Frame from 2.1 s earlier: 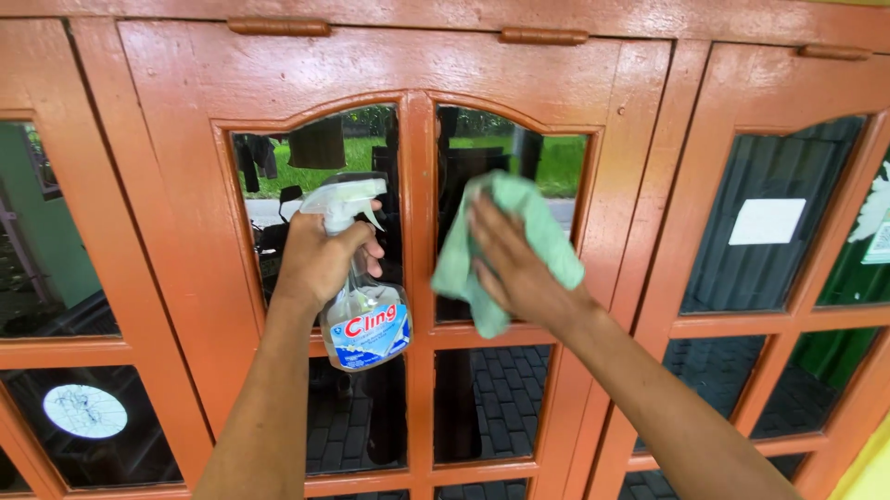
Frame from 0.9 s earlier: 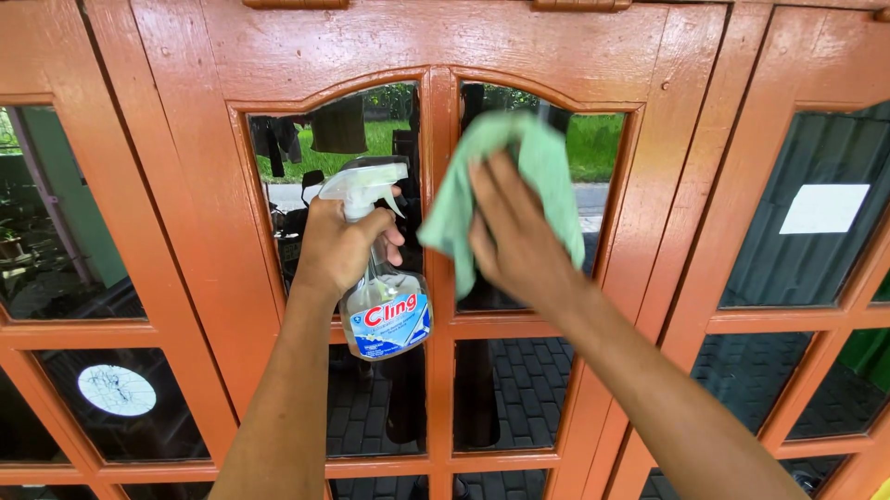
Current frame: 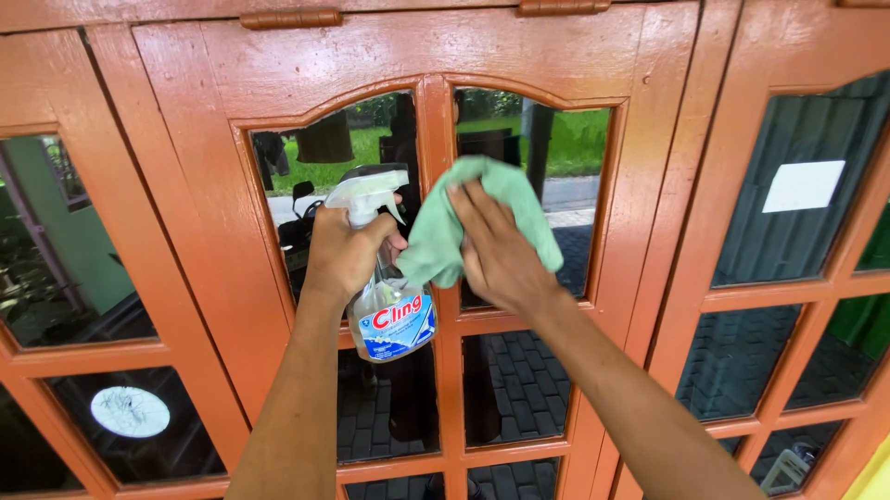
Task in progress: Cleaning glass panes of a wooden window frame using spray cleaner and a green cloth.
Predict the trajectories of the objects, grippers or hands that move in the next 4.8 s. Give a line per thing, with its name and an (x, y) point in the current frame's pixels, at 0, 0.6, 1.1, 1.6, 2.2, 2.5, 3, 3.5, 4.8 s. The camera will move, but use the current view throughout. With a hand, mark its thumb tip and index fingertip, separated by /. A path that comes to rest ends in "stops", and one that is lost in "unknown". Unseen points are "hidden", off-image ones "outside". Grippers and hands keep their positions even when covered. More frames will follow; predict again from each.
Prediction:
green cleaning cloth: (481, 219) (599, 175) (558, 142) (546, 244) (516, 282) (517, 308) (564, 158) (548, 249) (550, 256)
right hand: (469, 243)/(455, 185) (569, 177)/(564, 122) (504, 163)/(521, 93) (501, 269)/(490, 218) (484, 317)/(473, 262) (529, 309)/(505, 267) (508, 165)/(584, 93) (499, 256)/(575, 195) (523, 248)/(505, 217)

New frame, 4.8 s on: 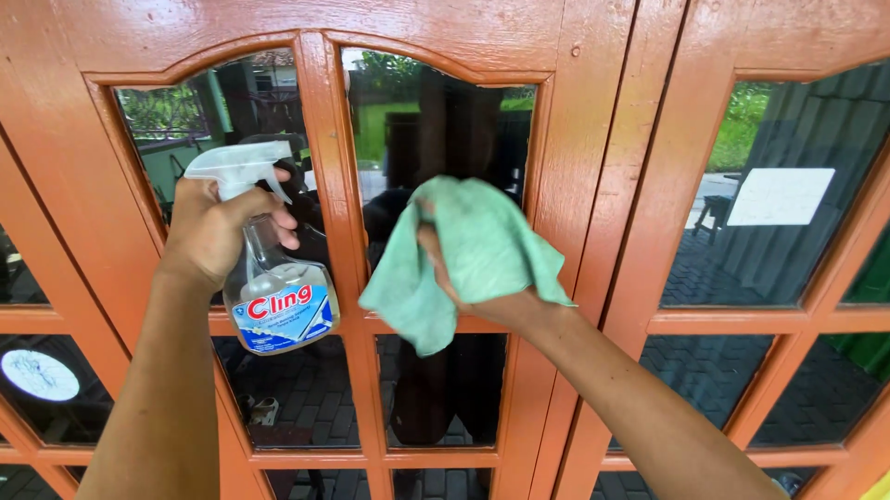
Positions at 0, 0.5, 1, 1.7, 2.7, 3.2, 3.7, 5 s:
green cleaning cloth: (462, 257) (463, 213) (470, 112) (444, 325) (411, 321) (385, 140) (425, 324) (433, 155)
left hand: (270, 200)/(286, 176) (265, 199)/(285, 177) (292, 195)/(307, 169) (293, 204)/(308, 181) (285, 202)/(302, 177) (290, 202)/(303, 189) (293, 206)/(307, 183) (283, 201)/(299, 177)
right hand: (431, 245)/(417, 207) (428, 236)/(410, 177) (466, 128)/(412, 97) (404, 291)/(406, 264) (371, 319)/(364, 291) (352, 154)/(344, 85) (372, 304)/(371, 304) (403, 161)/(398, 75)

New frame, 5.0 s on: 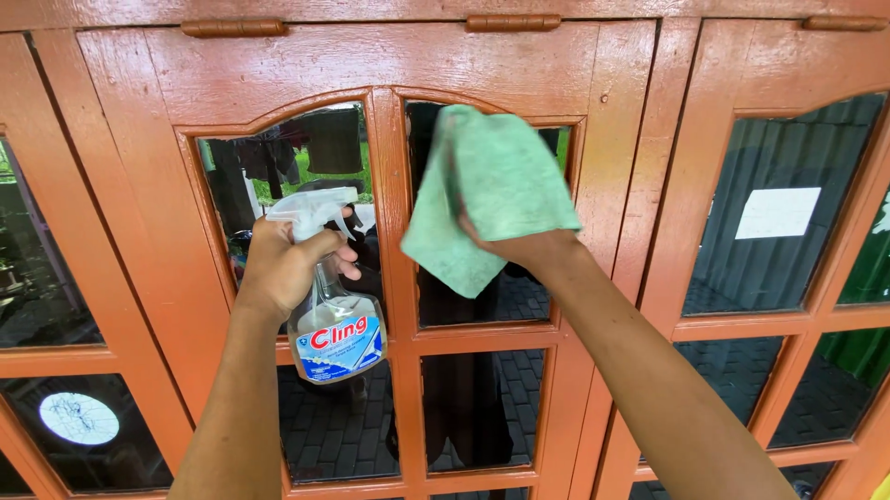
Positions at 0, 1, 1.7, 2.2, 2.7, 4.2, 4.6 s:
green cleaning cloth: (487, 192) (567, 237) (503, 295) (551, 159) (516, 290) (538, 146) (536, 206)
right hand: (459, 198)/(459, 128) (538, 223)/(560, 176) (470, 296)/(489, 245) (481, 159)/(553, 94) (472, 292)/(513, 244) (476, 191)/(515, 116) (468, 215)/(514, 158)

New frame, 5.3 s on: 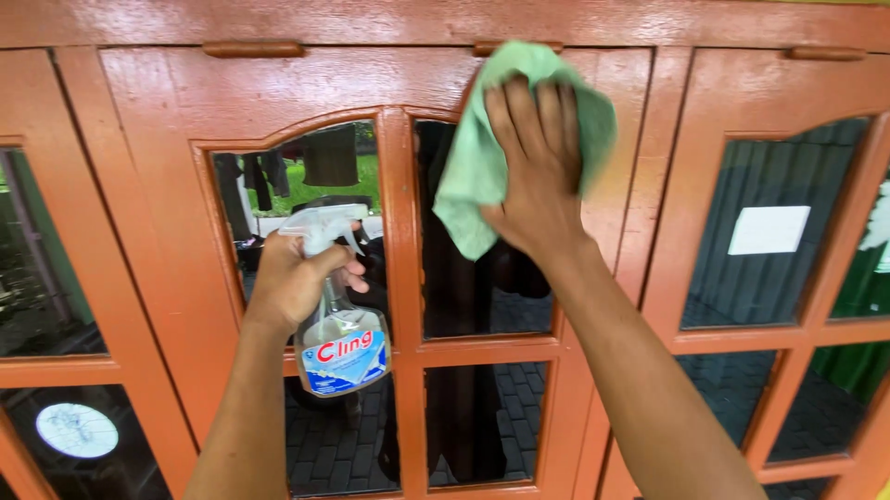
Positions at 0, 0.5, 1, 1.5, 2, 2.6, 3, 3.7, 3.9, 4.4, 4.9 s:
Cling glass cleaner spray bottle: (337, 308) (336, 316) (335, 312) (330, 312) (342, 300) (391, 430) (369, 384) (305, 289) (304, 283) (311, 284) (324, 285)
green cleaning cloth: (520, 139) (480, 331) (449, 144) (439, 264) (439, 334) (465, 379) (472, 311) (438, 255) (445, 337) (438, 209) (525, 208)
left hand: (346, 255)/(356, 233) (346, 260)/(357, 241) (345, 259)/(359, 235) (343, 247)/(360, 238) (390, 228)/(377, 194) (429, 339)/(412, 303) (395, 325)/(383, 268) (326, 223)/(337, 202) (318, 214)/(329, 216) (325, 214)/(335, 233) (334, 219)/(344, 233)
right hand: (467, 193)/(489, 101) (473, 350)/(461, 324) (426, 199)/(437, 118) (405, 282)/(414, 231) (415, 361)/(411, 318) (438, 412)/(433, 375) (446, 342)/(448, 288) (397, 264)/(412, 231) (417, 368)/(417, 339) (422, 227)/(415, 182) (507, 201)/(485, 165)

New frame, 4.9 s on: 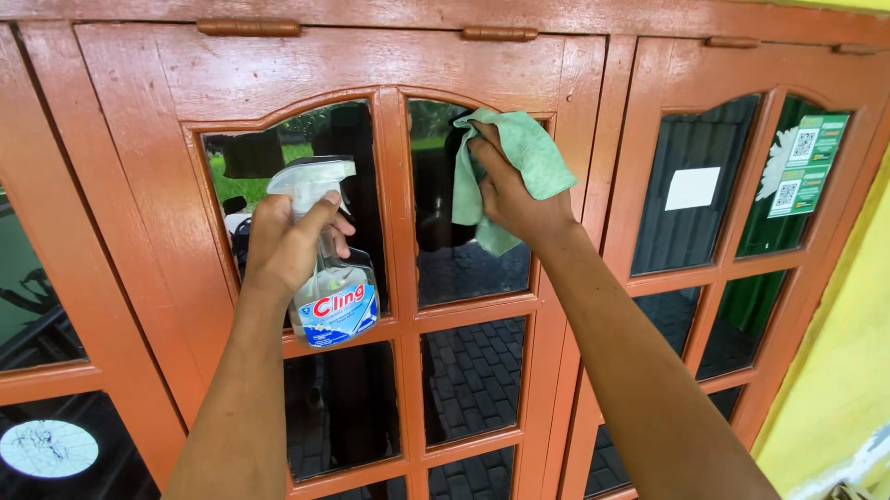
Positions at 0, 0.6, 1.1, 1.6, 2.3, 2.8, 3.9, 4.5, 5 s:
green cleaning cloth: (510, 174) (554, 174) (533, 306) (516, 116) (524, 274) (473, 211) (457, 172) (506, 269) (451, 158)
left hand: (334, 196)/(343, 210) (331, 193)/(339, 216) (324, 186)/(332, 206) (320, 184)/(328, 204) (320, 184)/(329, 205) (320, 179)/(330, 203) (332, 199)/(339, 223) stops
right hand: (492, 169)/(473, 136) (534, 175)/(524, 140) (517, 301)/(516, 277) (461, 138)/(477, 95) (516, 289)/(501, 263) (445, 234)/(442, 185) (423, 192)/(418, 148) (477, 273)/(467, 245) (417, 180)/(405, 127)

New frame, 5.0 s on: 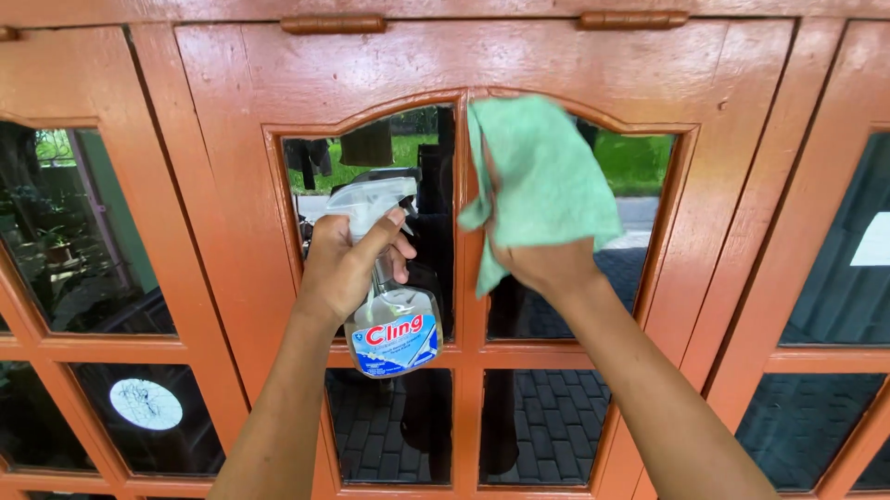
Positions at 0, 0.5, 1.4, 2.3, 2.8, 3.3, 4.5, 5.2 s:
green cleaning cloth: (537, 181) (544, 365) (619, 221) (584, 339) (615, 228) (549, 185) (680, 219) (600, 368)
right hand: (494, 200)/(488, 141) (528, 365)/(528, 336) (571, 223)/(610, 187) (538, 341)/(555, 313) (559, 246)/(570, 194) (525, 198)/(551, 119) (648, 232)/(670, 168) (590, 357)/(613, 328)

